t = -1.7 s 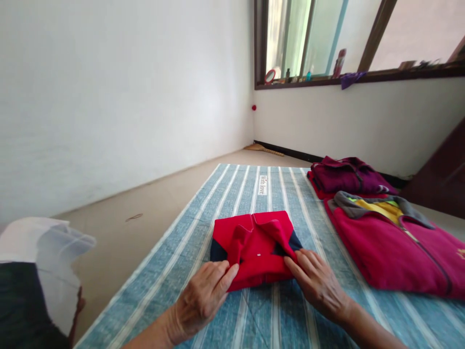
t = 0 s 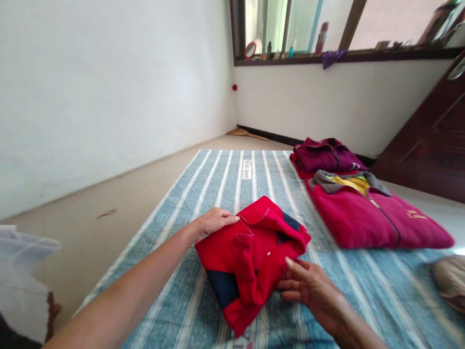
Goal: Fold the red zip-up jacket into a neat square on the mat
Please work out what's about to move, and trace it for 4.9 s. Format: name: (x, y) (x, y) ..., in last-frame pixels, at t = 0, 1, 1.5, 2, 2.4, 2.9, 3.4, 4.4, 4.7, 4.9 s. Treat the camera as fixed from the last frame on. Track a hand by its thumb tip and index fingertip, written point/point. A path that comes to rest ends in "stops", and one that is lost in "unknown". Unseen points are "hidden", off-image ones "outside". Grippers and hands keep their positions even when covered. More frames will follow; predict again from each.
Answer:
red zip-up jacket: (251, 255) (251, 259) (247, 269) (248, 269) (247, 269) (248, 271) (248, 270) (242, 264) stops
left hand: (242, 217)/(237, 226) (216, 275)/(235, 269) unknown
right hand: (284, 259)/(281, 267) (264, 220)/(256, 217) (238, 224)/(238, 226) (241, 227)/(238, 224) (233, 219)/(229, 213) (227, 222)/(221, 227) (227, 221)/(220, 226) (291, 226)/(284, 228) stops

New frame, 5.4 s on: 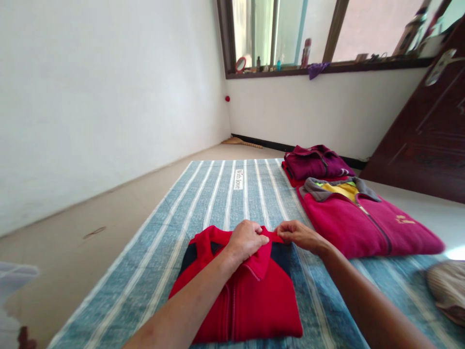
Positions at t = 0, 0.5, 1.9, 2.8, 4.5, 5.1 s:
red zip-up jacket: (235, 286) (234, 286) (236, 290) (234, 296) (234, 301) (237, 301)
left hand: (263, 241)/(259, 246) (267, 238)/(261, 243) (267, 242)/(262, 224) (259, 267)/(259, 253) unknown
right hand: (278, 237)/(283, 241) (278, 237)/(275, 240) (260, 274)/(256, 271) (270, 267)/(264, 275) (247, 279)/(240, 277) (223, 279)/(230, 287)

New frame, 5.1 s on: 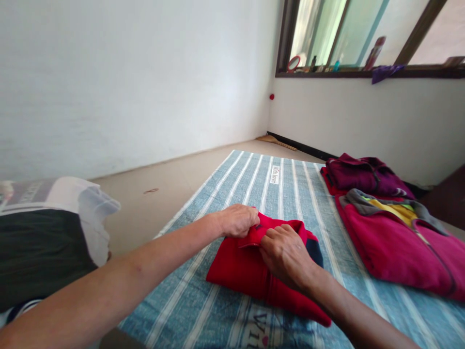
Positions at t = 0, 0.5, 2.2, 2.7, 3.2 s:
right hand: (262, 246)/(266, 254) (269, 246)/(273, 257) (298, 240)/(284, 247) (290, 247)/(286, 256) (294, 249)/(284, 249)

